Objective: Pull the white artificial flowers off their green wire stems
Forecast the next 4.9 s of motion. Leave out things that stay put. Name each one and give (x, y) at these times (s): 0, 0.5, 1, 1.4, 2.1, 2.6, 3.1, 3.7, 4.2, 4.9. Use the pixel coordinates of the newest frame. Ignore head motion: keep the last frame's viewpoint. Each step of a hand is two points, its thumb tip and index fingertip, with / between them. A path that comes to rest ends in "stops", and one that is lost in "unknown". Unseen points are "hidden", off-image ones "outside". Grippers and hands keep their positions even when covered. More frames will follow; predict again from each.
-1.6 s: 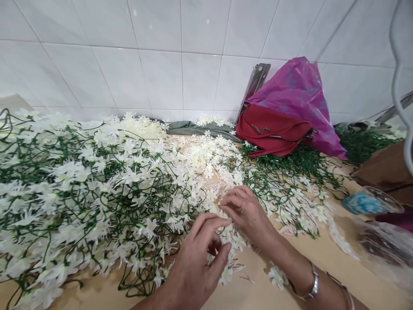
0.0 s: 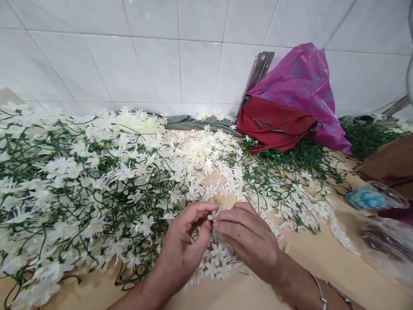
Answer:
white artificial flower: (212, 216) (216, 218) (212, 216) (205, 208) (206, 199) (206, 204) (205, 204) (210, 208) (211, 206) (206, 205)
left hand: (211, 221)/(218, 211) (212, 216)/(213, 224) (212, 214)/(208, 214) (206, 211)/(204, 211) (203, 205)/(204, 202) (202, 205)/(204, 200) (203, 204)/(202, 200) (209, 212)/(208, 209) (211, 212)/(209, 211) (204, 207)/(201, 207)
right hand: (224, 229)/(213, 230) (222, 214)/(225, 218) (228, 183)/(219, 181) (229, 179)/(227, 184) (231, 191)/(229, 192) (223, 202)/(218, 201) (215, 211)/(220, 214) (218, 213)/(219, 219) (216, 213)/(217, 218) (228, 197)/(230, 193)

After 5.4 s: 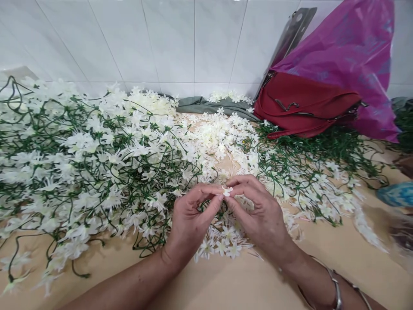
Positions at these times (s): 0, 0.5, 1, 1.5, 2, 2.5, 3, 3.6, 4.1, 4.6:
white artificial flower: (227, 190) (226, 192) (308, 153) (306, 152) (259, 175) (250, 203) (247, 188) (240, 189) (234, 191) (232, 193)
green wire stem: hidden hidden hidden (270, 174) (231, 190) (228, 191) (226, 188) (230, 192) (226, 193) (225, 197)
left hand: (222, 196)/(223, 196) (224, 198)/(224, 194) (271, 212)/(273, 207) (268, 178)/(262, 179) (225, 187)/(229, 181) (222, 189)/(232, 178) (226, 189)/(229, 186) (233, 195)/(235, 194) (230, 195)/(232, 198) (227, 197)/(228, 201)
right hand: (229, 194)/(227, 200) (232, 193)/(238, 200) (311, 152)/(327, 156) (307, 153)/(318, 158) (258, 175)/(272, 177) (251, 200)/(266, 203) (248, 189)/(261, 190) (242, 189)/(255, 191) (236, 192)/(246, 195) (231, 195)/(243, 197)

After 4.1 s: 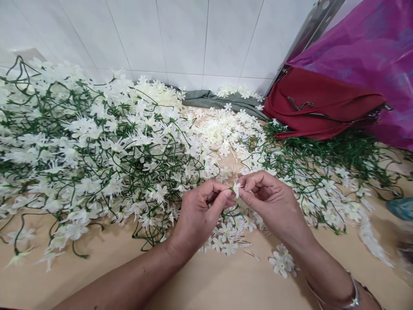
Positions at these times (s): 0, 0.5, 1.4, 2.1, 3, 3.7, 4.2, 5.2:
white artificial flower: (236, 189) (233, 191) (221, 169) (209, 162) (225, 169) (205, 166) (225, 170) (208, 186)
green wire stem: (227, 190) (225, 194) (220, 191) (221, 197) (222, 194) (218, 196) (230, 198) (224, 201)
left hand: (231, 192)/(233, 196) (227, 194)/(229, 198) (212, 174)/(214, 173) (205, 171)/(206, 170) (221, 177)/(222, 176) (215, 173)/(222, 163) (221, 178)/(220, 177) (227, 187)/(227, 180)
right hand: (237, 189)/(248, 194) (232, 193)/(244, 195) (232, 193)/(230, 195) (257, 175)/(258, 179) (249, 186)/(244, 171) (227, 202)/(224, 210) (260, 173)/(264, 176) (247, 175)/(242, 179)

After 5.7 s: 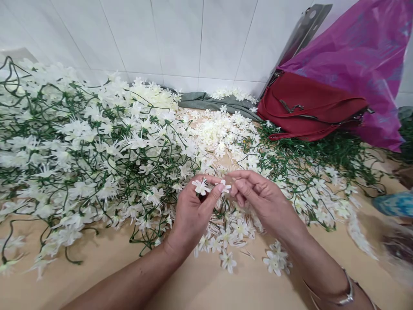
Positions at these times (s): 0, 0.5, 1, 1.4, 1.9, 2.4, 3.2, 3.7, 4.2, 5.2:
white artificial flower: (201, 187) (197, 183) (194, 181) (197, 182) (196, 181) (202, 190) (207, 188) (227, 193) (228, 202) (227, 209)
green wire stem: (217, 198) (218, 200) (215, 201) (216, 202) (216, 205) (216, 190) (220, 193) (216, 199) (217, 204) (217, 208)
white artificial flower: (224, 187) (223, 187) (220, 184) (224, 187) (226, 186) (231, 186) (245, 184) (243, 190) (238, 197) (235, 197)
left hand: (222, 185)/(222, 187) (222, 180)/(218, 188) (221, 178)/(215, 185) (226, 181)/(221, 190) (229, 184)/(221, 193) (228, 189)/(232, 190) (229, 190)/(234, 188) (222, 199)/(228, 198) (225, 204)/(230, 205) (229, 204)/(232, 205)
right hand: (234, 181)/(228, 181) (242, 182)/(243, 182) (235, 186)/(239, 190) (229, 193)/(232, 198) (230, 193)/(229, 202) (234, 185)/(232, 187) (245, 183)/(246, 185) (243, 191)/(244, 196) (238, 195)/(240, 200) (237, 196)/(240, 199)

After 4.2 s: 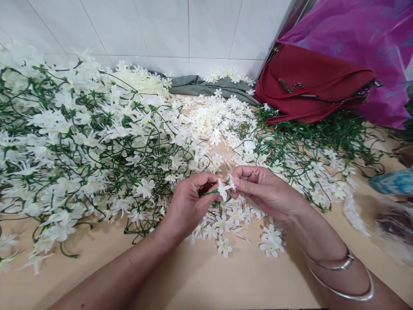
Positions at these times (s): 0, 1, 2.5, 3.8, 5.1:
white artificial flower: (222, 189) (221, 197) (167, 205) stops
white artificial flower: hidden hidden (223, 178) (220, 180) (216, 168)
left hand: (220, 192)/(225, 192) (224, 192)/(227, 192) (222, 178)/(222, 170) (222, 173)/(212, 180) (218, 168)/(211, 169)
right hand: (231, 182)/(234, 187) (230, 183)/(234, 186) (225, 174)/(229, 174) (235, 157)/(236, 165) (228, 162)/(232, 157)

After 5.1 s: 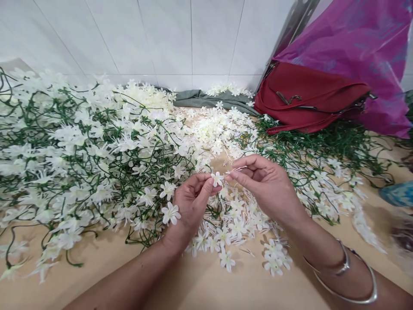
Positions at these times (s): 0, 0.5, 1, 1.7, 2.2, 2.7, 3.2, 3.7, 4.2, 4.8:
white artificial flower: (170, 213) (171, 214) (171, 216) (168, 219) (168, 218) (168, 212) (155, 212) (149, 208) (150, 202) (152, 203)
green wire stem: (214, 207) (214, 207) (215, 206) (209, 206) (219, 202) (217, 203) (221, 193) (217, 187) (217, 190) (218, 185)
white artificial flower: (217, 178) (219, 180) (220, 181) (226, 176) (242, 161) (249, 156) (248, 158) (248, 157) (237, 180) (233, 185)
left hand: (219, 178)/(213, 179) (219, 180)/(217, 180) (218, 184)/(221, 182) (219, 189)/(221, 180) (213, 195)/(228, 200) (214, 189)/(220, 196) (213, 184)/(220, 181) (204, 177)/(214, 168) (209, 180)/(216, 176) (210, 176)/(210, 180)
right hand: (229, 173)/(233, 167) (221, 181)/(225, 185) (221, 182)/(226, 185) (230, 173)/(231, 175) (241, 162)/(247, 162) (245, 158)/(252, 159) (243, 159)/(249, 160) (242, 159)/(248, 159) (233, 181)/(235, 179) (231, 185)/(233, 184)

